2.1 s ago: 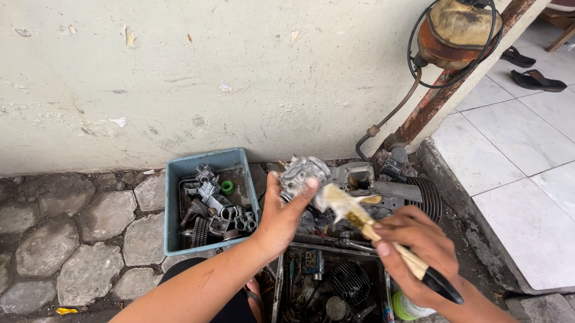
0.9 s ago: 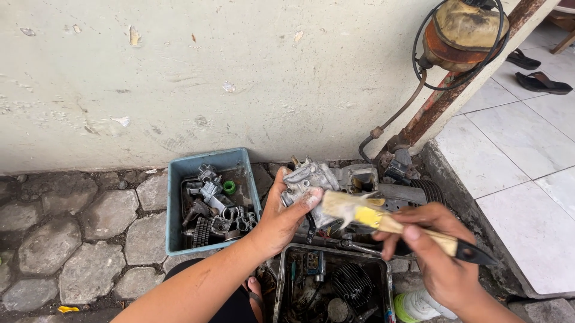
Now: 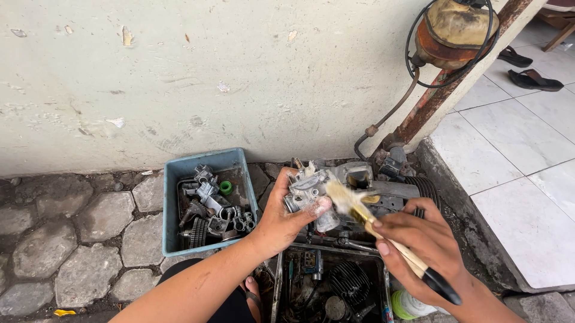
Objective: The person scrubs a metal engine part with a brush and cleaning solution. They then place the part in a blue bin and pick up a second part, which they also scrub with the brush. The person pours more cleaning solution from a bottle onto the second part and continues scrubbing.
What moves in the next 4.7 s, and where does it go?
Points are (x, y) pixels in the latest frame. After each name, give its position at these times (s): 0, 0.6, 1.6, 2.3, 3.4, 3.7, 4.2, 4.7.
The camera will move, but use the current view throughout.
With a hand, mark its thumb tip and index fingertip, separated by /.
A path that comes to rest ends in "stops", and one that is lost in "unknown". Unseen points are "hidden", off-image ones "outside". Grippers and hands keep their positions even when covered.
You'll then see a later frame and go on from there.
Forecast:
wooden paintbrush with black handle tip: (388, 240) (381, 235) (344, 267) (221, 223) (226, 169) (247, 161) (335, 243) (456, 257)
silver carburetor body: (310, 193) (307, 264) (301, 308) (296, 299) stops
square metal bowl with blue gasket: (215, 204) (215, 204) (215, 204) (200, 198) (214, 179) (231, 170) (319, 233) (345, 236)
left hand: (324, 208)/(310, 185) (295, 274)/(322, 247) (302, 298)/(301, 276) (205, 208)/(198, 209) (194, 163)/(193, 171) (209, 146)/(220, 170) (289, 192)/(338, 224) (338, 218)/(352, 219)
right hand: (376, 246)/(377, 235) (371, 226)/(368, 239) (333, 272)/(330, 280) (217, 219)/(216, 223) (219, 174)/(226, 173) (238, 161)/(249, 162) (335, 259)/(327, 275) (457, 300)/(436, 244)

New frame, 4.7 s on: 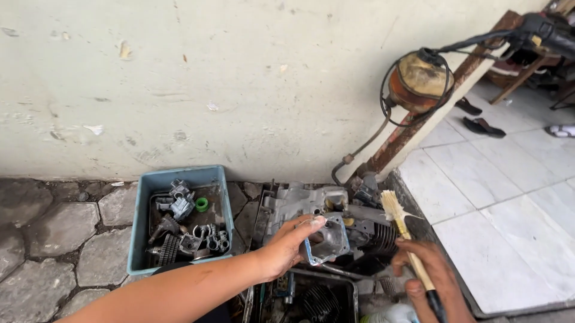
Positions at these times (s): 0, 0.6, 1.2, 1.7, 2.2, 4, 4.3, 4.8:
wooden paintbrush with black handle tip: (411, 251) (405, 266) (386, 261) (367, 273) (383, 232) outside (321, 244) (318, 217)
square metal bowl with blue gasket: (325, 239) (365, 234) (356, 229) (348, 226) (324, 219) hidden (348, 254) (338, 230)
plastic bottle of green cleaner with blue cap: (378, 314) (378, 314) (378, 314) (378, 314) (378, 314) (378, 314) (393, 288) (399, 300)
left hand: (320, 222)/(331, 224) (362, 230)/(367, 228) (343, 218)/(351, 231) (334, 215)/(344, 224) (309, 203)/(336, 206) outside (344, 273)/(342, 275) (340, 238)/(347, 244)
right hand: (412, 283)/(397, 243) (390, 260)/(392, 259) (370, 253)/(372, 258) (355, 269)/(355, 261) (381, 250)/(375, 234) (395, 260)/(405, 244) (391, 295)/(407, 284) (396, 297)/(423, 297)

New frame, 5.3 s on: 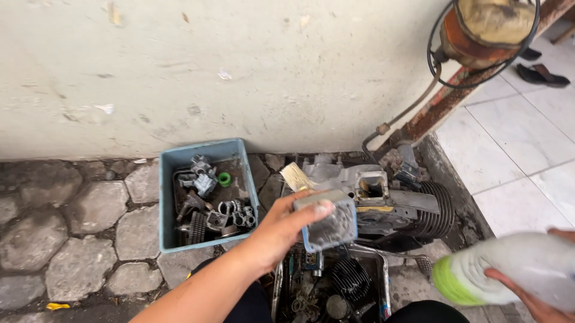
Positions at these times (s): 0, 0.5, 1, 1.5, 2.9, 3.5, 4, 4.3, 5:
wooden paintbrush with black handle tip: (299, 182) (196, 195) (211, 200) (217, 202) (257, 189) (252, 194) (256, 188) (265, 186) (266, 184)
square metal bowl with blue gasket: (327, 221) (221, 206) (234, 211) (240, 213) (286, 213) (281, 217) (283, 213) (290, 212) (290, 210)
plastic bottle of green cleaner with blue cap: (508, 272) (402, 177) (353, 253) (416, 265) (417, 206) (340, 279) (342, 277) (345, 279) (346, 279)
left hand: (328, 210)/(338, 200) (204, 194)/(220, 182) (222, 197)/(238, 191) (231, 196)/(246, 190) (279, 201)/(293, 202) (280, 207)/(287, 206) (284, 205)/(289, 200) (292, 207)/(291, 194) (293, 206)/(290, 195)
right hand: (492, 260)/(538, 228) (494, 197)/(510, 214) (332, 262)/(371, 228) (475, 276)/(455, 241) (409, 206)/(403, 171) (326, 278)/(322, 264) (326, 277)/(325, 267) (327, 273)/(322, 260) (328, 270)/(322, 256)

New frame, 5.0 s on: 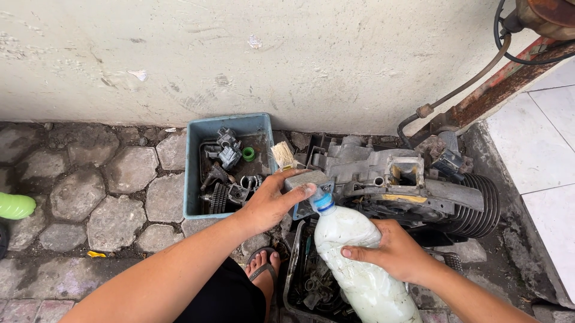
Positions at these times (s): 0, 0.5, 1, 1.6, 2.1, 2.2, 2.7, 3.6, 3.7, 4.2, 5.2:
wooden paintbrush with black handle tip: (286, 160) (283, 159) (290, 161) (275, 157) (282, 161) (284, 161) (285, 161) (284, 164) (285, 164) (285, 165) (222, 157)
square metal bowl with blue gasket: (309, 189) (308, 189) (314, 192) (304, 185) (307, 191) (309, 191) (311, 190) (310, 193) (310, 193) (311, 195) (258, 174)
plastic bottle of green cleaner with blue cap: (363, 266) (366, 276) (365, 278) (368, 263) (365, 264) (365, 266) (367, 274) (372, 278) (374, 276) (373, 275) (286, 231)
left hand: (312, 185)/(311, 174) (314, 192)/(317, 173) (318, 192)/(322, 172) (304, 178)/(313, 174) (312, 184)/(322, 180) (313, 185)/(322, 182) (314, 183)/(320, 176) (312, 187)/(321, 182) (313, 188)/(321, 183) (309, 187)/(310, 176) (247, 161)/(260, 159)
right hand: (344, 256)/(339, 240) (342, 265)/(337, 252) (340, 265)/(338, 254) (347, 245)/(342, 230) (341, 246)/(335, 230) (339, 249)/(333, 234) (338, 257)/(331, 242) (341, 255)/(338, 242) (341, 253)/(338, 237) (338, 248)/(346, 247) (286, 237)/(293, 215)

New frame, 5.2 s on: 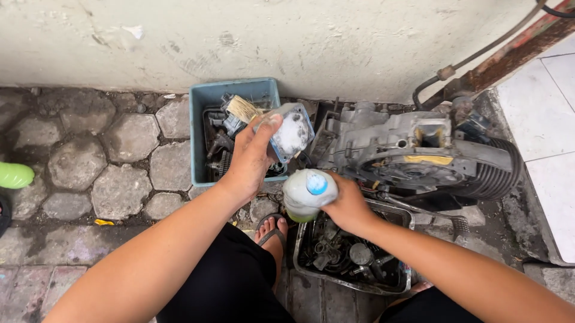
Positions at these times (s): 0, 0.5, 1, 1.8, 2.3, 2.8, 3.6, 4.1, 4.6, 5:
wooden paintbrush with black handle tip: (250, 114) (217, 102) (247, 111) (473, 153) (515, 201) (499, 197) (496, 201) (493, 205) (482, 214) (488, 200)
square metal bowl with blue gasket: (288, 133) (259, 120) (285, 137) (393, 135) (423, 163) (436, 156) (428, 158) stops
plastic bottle of green cleaner with blue cap: (308, 195) (259, 182) (265, 194) (264, 186) stops
left hand: (280, 116)/(287, 117) (246, 112)/(258, 113) (270, 117)/(278, 123) (374, 105)/(396, 113) (418, 141)/(421, 158) (439, 143)/(439, 150) (438, 142)/(426, 135) (434, 144)/(430, 139) (439, 145)/(436, 144) (433, 145)/(432, 148)
right hand: (308, 200)/(314, 179) (260, 195)/(264, 179) (265, 201)/(264, 187) (480, 148)/(454, 142) (506, 216)/(504, 200) (471, 205)/(474, 190) (475, 203)/(474, 186) (467, 212)/(468, 197) (461, 213)/(462, 198) (463, 208)/(464, 191)

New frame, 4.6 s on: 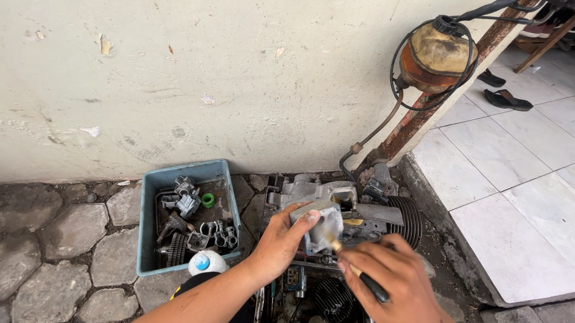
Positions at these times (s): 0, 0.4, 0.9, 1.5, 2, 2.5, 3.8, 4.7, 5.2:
wooden paintbrush with black handle tip: (353, 266) (358, 254) (354, 269) (361, 261) (356, 263) (356, 261) (387, 242) (379, 257) (361, 265)
square metal bowl with blue gasket: (318, 226) (317, 225) (318, 227) (320, 226) (319, 227) (317, 225) (316, 227) (316, 223) (314, 215)
right hand: (341, 268)/(337, 255) (344, 263)/(340, 249) (341, 268)/(337, 252) (345, 266)/(341, 252) (344, 266)/(340, 248) (342, 262)/(337, 245) (387, 248)/(380, 234) (366, 258)/(365, 253) (357, 266)/(351, 258)

